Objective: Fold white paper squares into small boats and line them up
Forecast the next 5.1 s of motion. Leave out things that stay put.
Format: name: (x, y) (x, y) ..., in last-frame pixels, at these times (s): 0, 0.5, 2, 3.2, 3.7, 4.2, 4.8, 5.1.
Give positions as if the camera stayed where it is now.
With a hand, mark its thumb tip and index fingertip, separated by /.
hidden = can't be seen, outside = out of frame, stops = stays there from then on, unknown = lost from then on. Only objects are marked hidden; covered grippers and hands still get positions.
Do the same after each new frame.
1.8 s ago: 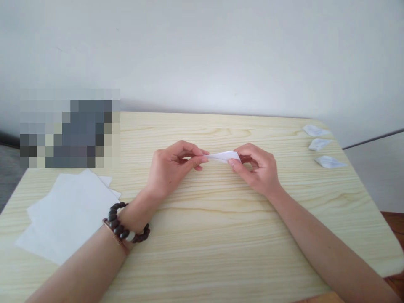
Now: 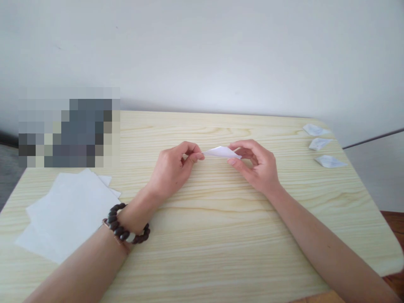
partly folded white paper: (222, 152) (216, 158) (210, 164) (191, 188) (202, 174) (206, 172) (209, 157) (214, 154)
left hand: (199, 154)/(200, 159) (204, 160)/(206, 156) (214, 170)/(209, 168) (215, 176)/(211, 188) (217, 165)/(215, 168) (220, 161)/(214, 160) (213, 160)/(209, 147) (210, 167)/(215, 148)
right hand: (229, 161)/(230, 149) (227, 161)/(225, 161) (229, 161)/(228, 159) (227, 180)/(214, 184) (219, 176)/(223, 173) (213, 178)/(213, 178) (215, 167)/(215, 172) (217, 165)/(218, 171)

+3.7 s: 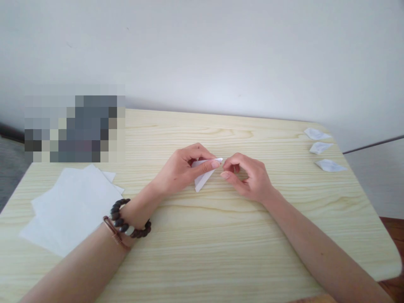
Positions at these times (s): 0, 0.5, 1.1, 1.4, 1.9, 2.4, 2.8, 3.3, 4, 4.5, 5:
partly folded white paper: (205, 173) (209, 171) (212, 156) (217, 154) (218, 156) (213, 149) (216, 149) (210, 152) (205, 158) stops
left hand: (220, 165)/(218, 168) (222, 161)/(216, 159) (216, 160)/(212, 147) (212, 166)/(218, 148) (211, 166)/(217, 146) (202, 155)/(207, 145) (202, 156)/(205, 149) (199, 157)/(205, 142) (199, 158)/(204, 145) (205, 164)/(209, 147) (203, 154)/(211, 143)
right hand: (221, 176)/(225, 173) (215, 177)/(215, 177) (217, 167)/(217, 171) (220, 165)/(220, 171) (218, 164)/(219, 169) (210, 158)/(213, 167) (211, 155)/(219, 170) (211, 159)/(217, 172) (211, 160)/(210, 157) (218, 160)/(208, 155) (223, 159)/(208, 154)

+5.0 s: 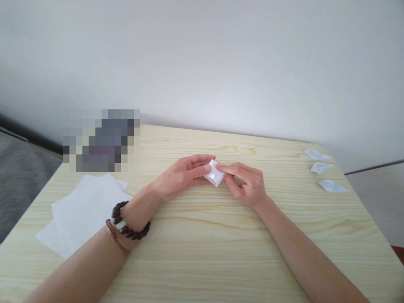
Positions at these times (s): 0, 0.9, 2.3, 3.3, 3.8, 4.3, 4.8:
left hand: (210, 168)/(217, 159) (214, 173)/(217, 161) (215, 168)/(216, 160) stops
right hand: (228, 174)/(215, 169) (221, 174)/(221, 171) (227, 178)/(221, 167) stops

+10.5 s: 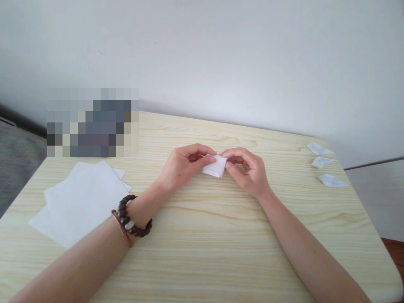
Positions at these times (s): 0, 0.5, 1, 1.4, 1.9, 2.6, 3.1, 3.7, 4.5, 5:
partly folded white paper: (215, 166) (216, 170) (215, 170) (217, 175) (216, 178) (215, 176) (213, 176) (213, 174) (217, 159) (219, 162)
left hand: (218, 159)/(216, 157) (218, 161)/(217, 159) (217, 162)/(216, 160) (220, 169)/(218, 167) (219, 172)/(217, 170) (217, 168)/(215, 169) (217, 166)/(215, 167) (219, 166)/(215, 166) (219, 161)/(215, 158) (220, 165)/(215, 163)
right hand: (226, 165)/(223, 159) (227, 163)/(224, 164) (228, 165)/(223, 163) (228, 167)/(224, 168) (223, 170)/(224, 172) (227, 169)/(224, 170) (222, 172)/(224, 170) (222, 170)/(224, 171) (225, 162)/(230, 160) (226, 161)/(229, 162)

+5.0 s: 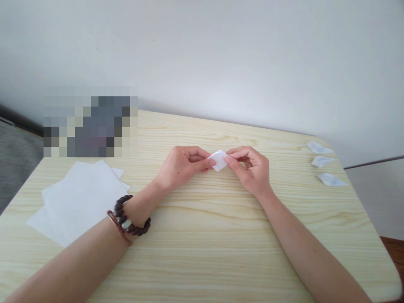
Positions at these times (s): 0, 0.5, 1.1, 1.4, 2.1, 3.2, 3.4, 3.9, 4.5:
partly folded white paper: (218, 161) (220, 163) (216, 167) (213, 165) (211, 169) (214, 160) stops
left hand: (220, 164)/(215, 162) (219, 166)/(215, 167) (220, 162)/(219, 160) (217, 159)/(217, 159) (217, 158)/(214, 163) (208, 163)/(212, 159) (209, 165)/(212, 164) (207, 162)/(212, 162) (211, 167)/(213, 165)
right hand: (226, 160)/(229, 161) (224, 161)/(231, 164) (221, 166)/(227, 169) (219, 167)/(223, 164) (219, 165)/(219, 171) (223, 157)/(220, 157) (224, 164)/(215, 157) (221, 166)/(216, 159) (216, 166)/(212, 163)

